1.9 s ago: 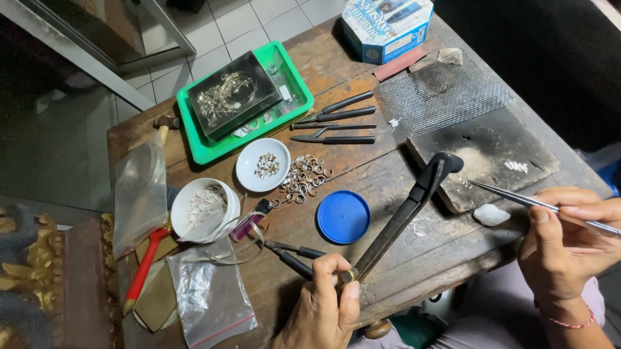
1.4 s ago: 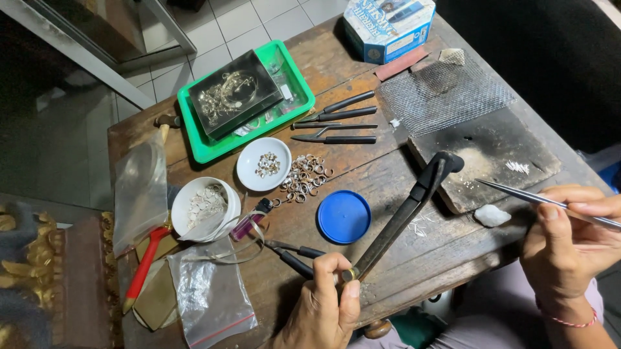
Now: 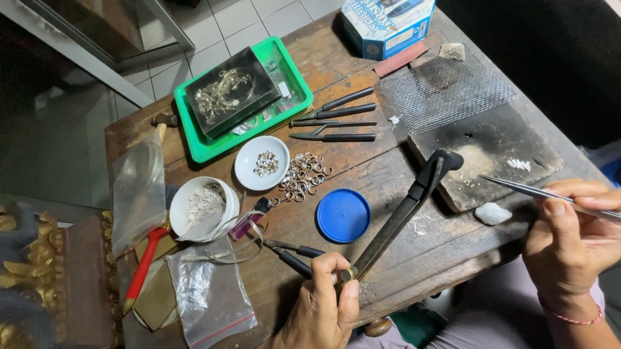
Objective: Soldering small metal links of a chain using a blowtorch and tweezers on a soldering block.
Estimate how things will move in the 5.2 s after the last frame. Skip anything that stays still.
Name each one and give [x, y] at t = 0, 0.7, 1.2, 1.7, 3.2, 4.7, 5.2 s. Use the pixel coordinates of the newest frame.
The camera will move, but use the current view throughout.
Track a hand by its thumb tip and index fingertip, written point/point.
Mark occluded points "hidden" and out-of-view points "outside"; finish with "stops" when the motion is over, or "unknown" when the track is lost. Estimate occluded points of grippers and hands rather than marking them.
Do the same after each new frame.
black-headed blowtorch: [400, 217] [403, 219] [402, 223] [401, 218] [398, 221] [390, 218] [377, 225]
long steel tweezers: [557, 199] [551, 191] [552, 195] [555, 203] [560, 201] outside hidden
right hand: [557, 195]/[580, 204] [558, 186]/[568, 203] [555, 191]/[577, 206] [537, 192]/[569, 205] [543, 190]/[573, 203] outside unknown

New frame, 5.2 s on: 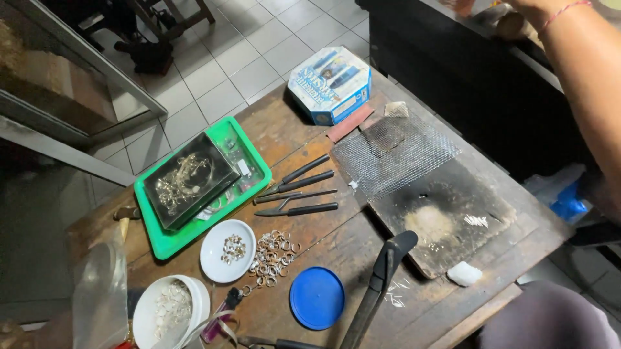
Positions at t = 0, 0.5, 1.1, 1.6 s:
black-headed blowtorch: [356, 295] [350, 296] [379, 312] [419, 323]
long steel tweezers: hidden hidden [570, 243] [586, 260]

